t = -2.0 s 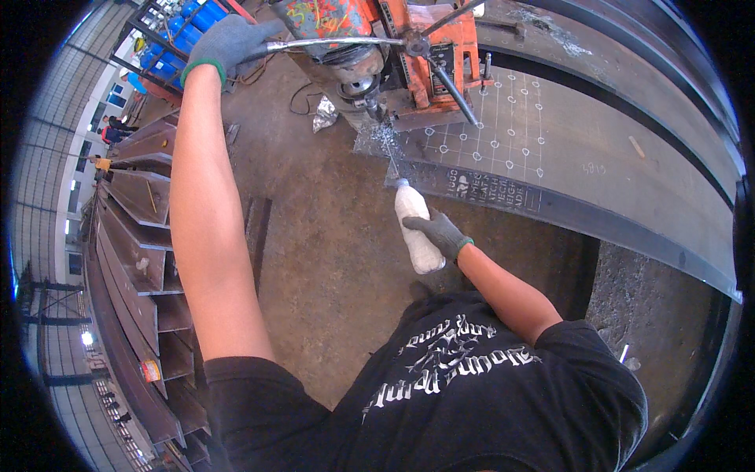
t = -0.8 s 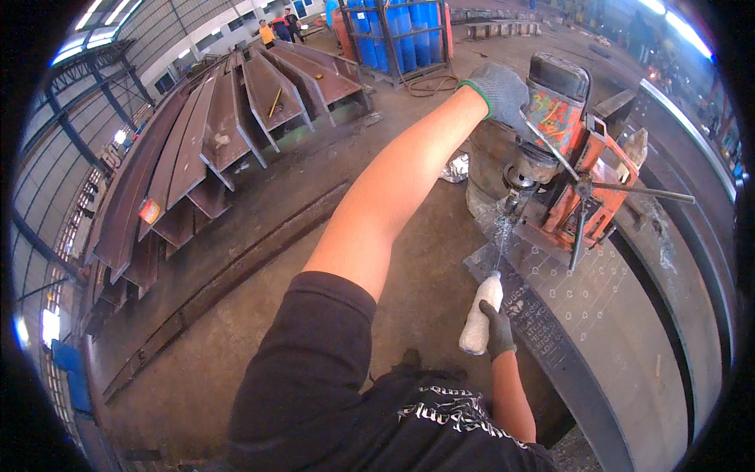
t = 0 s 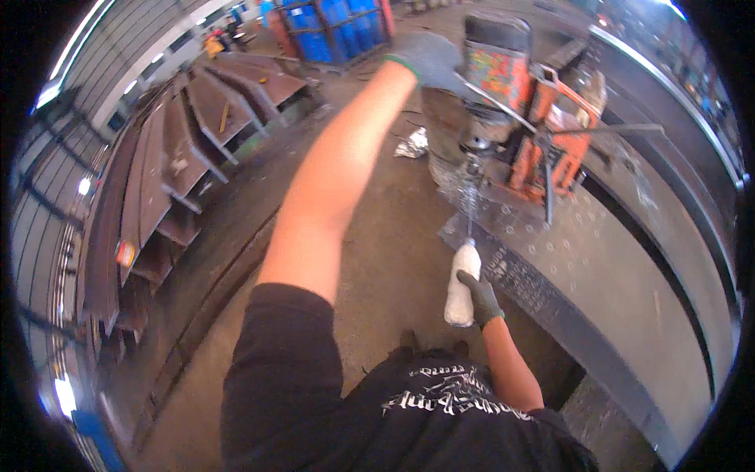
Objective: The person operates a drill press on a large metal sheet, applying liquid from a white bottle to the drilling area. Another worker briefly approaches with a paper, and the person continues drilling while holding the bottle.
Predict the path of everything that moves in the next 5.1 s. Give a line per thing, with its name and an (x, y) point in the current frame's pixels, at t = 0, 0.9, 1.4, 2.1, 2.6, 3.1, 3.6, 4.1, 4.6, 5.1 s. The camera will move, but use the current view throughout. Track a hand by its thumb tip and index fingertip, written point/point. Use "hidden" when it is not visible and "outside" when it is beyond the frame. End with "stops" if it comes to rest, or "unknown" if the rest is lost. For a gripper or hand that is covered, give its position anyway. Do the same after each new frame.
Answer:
white plastic bottle: (462, 283) (460, 278) (459, 283) (458, 283) (464, 278) (459, 285) (450, 284) (449, 266) (450, 281) (451, 289)
three-spoke metal drill feed handle: (543, 137) (542, 137) (540, 136) (538, 136) (539, 137) (540, 135) (535, 137) (527, 126) (541, 138) (541, 137)
left hand: (461, 91)/(441, 71) (457, 90)/(441, 70) (456, 90)/(438, 71) (454, 91)/(434, 73) (460, 99)/(437, 75) (455, 94)/(433, 73) (438, 87)/(416, 72) (434, 77)/(416, 66) (448, 90)/(425, 76) (448, 94)/(426, 76)
right hand: (458, 273)/(461, 268) (455, 272)/(459, 261) (455, 272)/(455, 271) (455, 273)/(457, 272) (460, 274)/(465, 261) (452, 275)/(456, 272) (442, 274)/(455, 264) (441, 265)/(458, 248) (441, 275)/(456, 257) (445, 275)/(451, 271)

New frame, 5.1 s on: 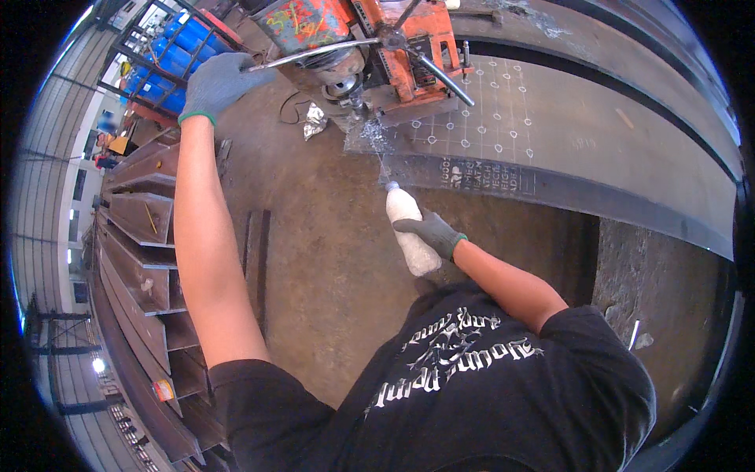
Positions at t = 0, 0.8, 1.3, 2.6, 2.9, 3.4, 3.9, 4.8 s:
three-spoke metal drill feed handle: (392, 39) (391, 38) (392, 38) (393, 40) (403, 40) (373, 44) (358, 56) (363, 54)
left hand: (272, 72)/(248, 71) (274, 72)/(250, 71) (265, 77)/(243, 71) (256, 77)/(234, 79) (268, 78)/(252, 68) (285, 65)/(259, 64) (275, 66)/(260, 68) (280, 65)/(264, 68)
right hand: (395, 223)/(402, 214) (395, 224)/(403, 207) (394, 227)/(400, 207) (384, 234)/(387, 203) (387, 233)/(399, 222) (395, 225)/(402, 217) (391, 221)/(400, 216) (387, 219)/(396, 215)

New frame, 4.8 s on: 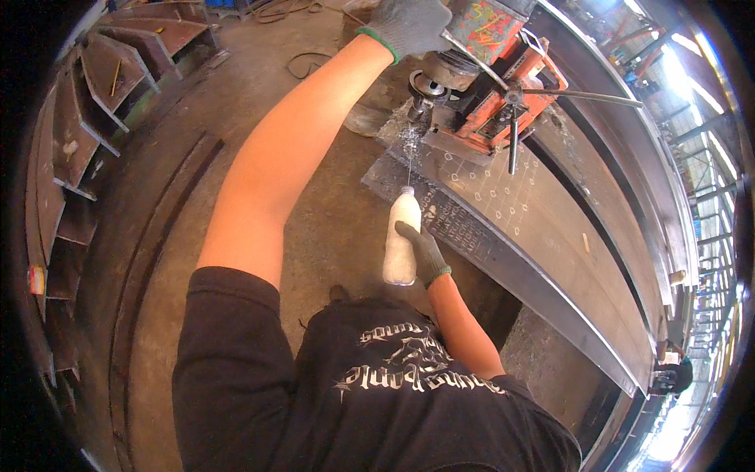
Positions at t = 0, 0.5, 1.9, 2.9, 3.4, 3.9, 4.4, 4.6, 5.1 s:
left hand: (448, 38)/(427, 25) (441, 42)/(414, 24) (441, 52)/(412, 2) (412, 37)/(426, 30) (403, 39)/(413, 29) (397, 39)/(414, 24) stops
right hand: (399, 223)/(397, 223) (404, 223)/(401, 222) (410, 222)/(408, 216) stops

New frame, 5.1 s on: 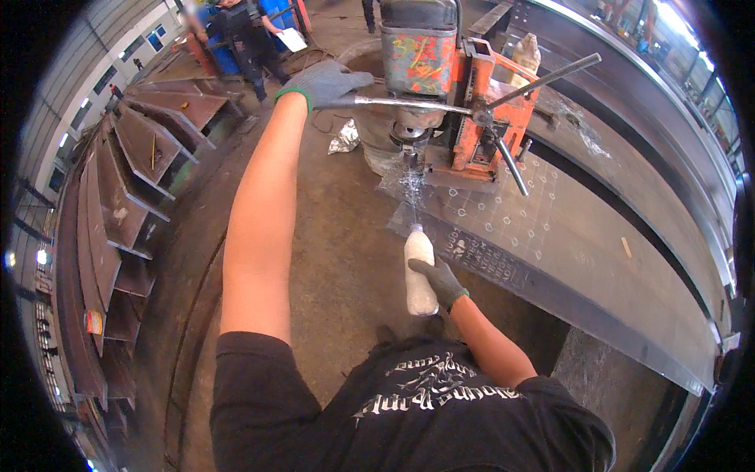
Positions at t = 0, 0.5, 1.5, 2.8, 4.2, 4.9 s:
left hand: (354, 100)/(368, 80) (357, 101)/(368, 81) (361, 104)/(369, 82) (354, 102)/(370, 86) (384, 100)/(353, 102) (387, 99)/(355, 104)

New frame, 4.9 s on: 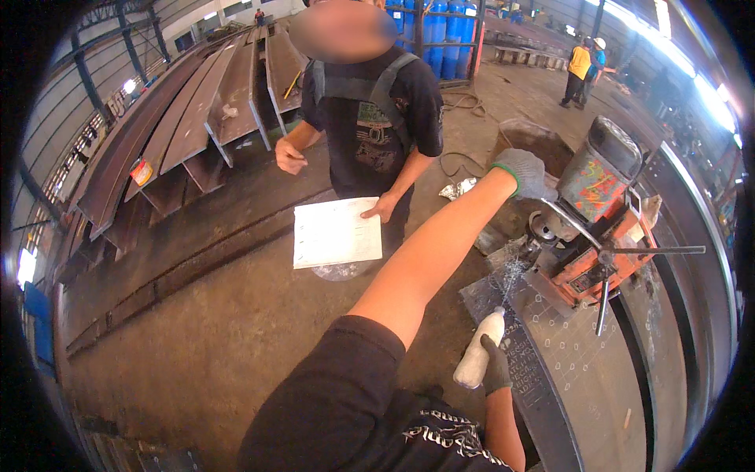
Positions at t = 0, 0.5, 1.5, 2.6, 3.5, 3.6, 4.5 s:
left hand: (554, 199)/(524, 183) (550, 199)/(523, 183) (549, 198)/(516, 185) (548, 200)/(520, 185) (545, 198)/(503, 188) stops

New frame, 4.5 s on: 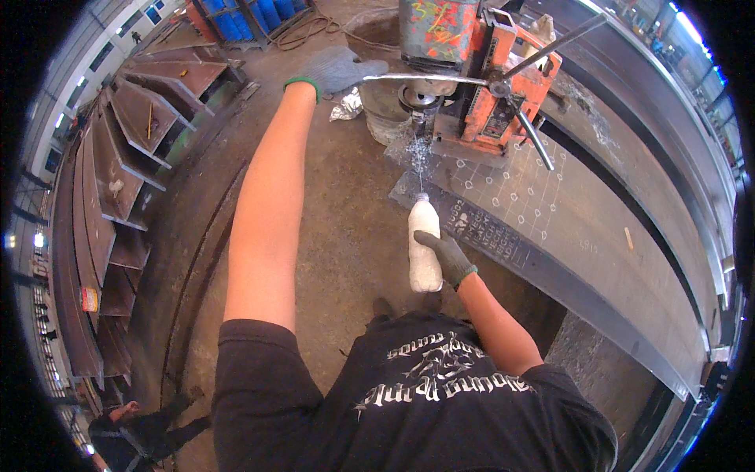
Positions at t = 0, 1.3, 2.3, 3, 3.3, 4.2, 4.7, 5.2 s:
left hand: (387, 68)/(345, 86) (383, 71)/(343, 90) (382, 71)/(345, 91) (379, 92)/(342, 87) stops

